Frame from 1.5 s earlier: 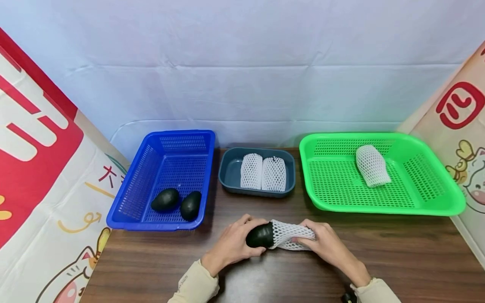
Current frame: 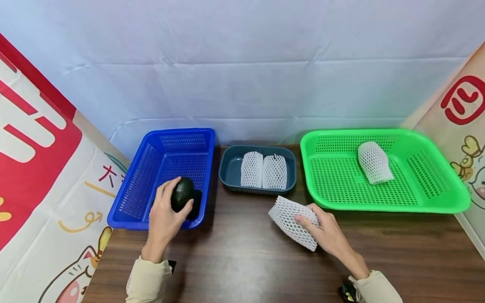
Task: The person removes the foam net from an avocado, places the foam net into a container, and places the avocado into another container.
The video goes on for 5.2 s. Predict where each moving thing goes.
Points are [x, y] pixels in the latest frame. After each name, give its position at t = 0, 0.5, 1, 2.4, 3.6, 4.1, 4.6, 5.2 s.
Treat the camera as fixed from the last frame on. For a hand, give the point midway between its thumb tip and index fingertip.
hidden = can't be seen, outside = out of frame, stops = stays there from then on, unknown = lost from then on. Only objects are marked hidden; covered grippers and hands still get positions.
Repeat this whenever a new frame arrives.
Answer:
dark green avocado: [182, 194] [176, 199] [175, 199] [174, 199] [173, 200] [172, 203] [166, 207] [166, 207]
white foam net: [294, 223] [280, 209] [257, 178] [232, 165] stops
left hand: [193, 189] [184, 194] [183, 194] [183, 194] [183, 194] [186, 194] [208, 192] [213, 195]
right hand: [304, 215] [299, 206] [273, 169] [236, 174] [256, 163] [273, 161] [281, 155] [309, 136]

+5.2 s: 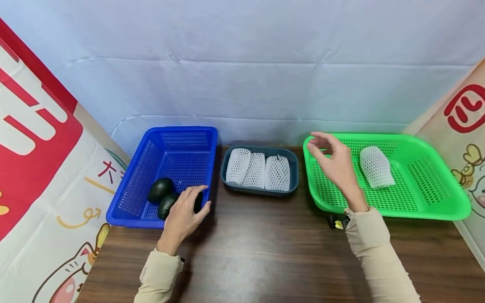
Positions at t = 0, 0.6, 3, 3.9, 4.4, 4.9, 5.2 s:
dark green avocado: hidden hidden hidden [310, 173] [287, 215] [276, 233] [273, 237]
white foam net: [377, 167] [377, 167] hidden [309, 173] [286, 216] [276, 234] [273, 239]
left hand: [215, 194] [215, 195] [215, 195] [215, 195] [216, 197] [237, 215] [245, 221]
right hand: [314, 139] [358, 124] unknown

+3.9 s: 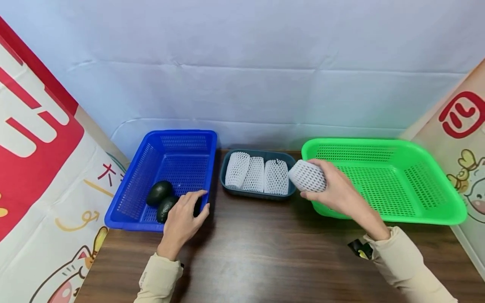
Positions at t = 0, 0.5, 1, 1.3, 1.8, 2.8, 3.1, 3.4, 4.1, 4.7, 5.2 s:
dark green avocado: [308, 177] [285, 218] [275, 236] [272, 240] [276, 238] [274, 241] [270, 242] [266, 244] [258, 239] [242, 214] [223, 203]
white foam net: [308, 177] [285, 218] [274, 237] [272, 241] [276, 239] [279, 242] [278, 242] [277, 245] [280, 240] [282, 216] [278, 194]
left hand: [214, 198] [215, 200] [236, 218] [244, 224] [261, 236] [269, 238] [269, 239] [270, 243] [266, 239] [248, 216] [229, 204]
right hand: [311, 177] [288, 218] [277, 237] [274, 240] [284, 239] [288, 242] [288, 243] [287, 245] [288, 237] [294, 211] [291, 192]

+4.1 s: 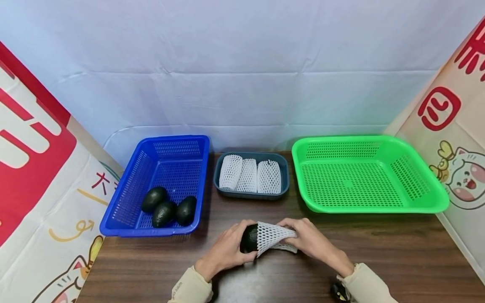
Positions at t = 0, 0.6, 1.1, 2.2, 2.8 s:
dark green avocado: [253, 238] [237, 214] [218, 205] [173, 196] [172, 203]
white foam net: [274, 237] [276, 214] [270, 193] [266, 167] [248, 170]
left hand: [261, 237] [243, 215] [224, 205] [180, 196] [179, 200]
right hand: [283, 234] [286, 208] [284, 190] [275, 171] [270, 176]

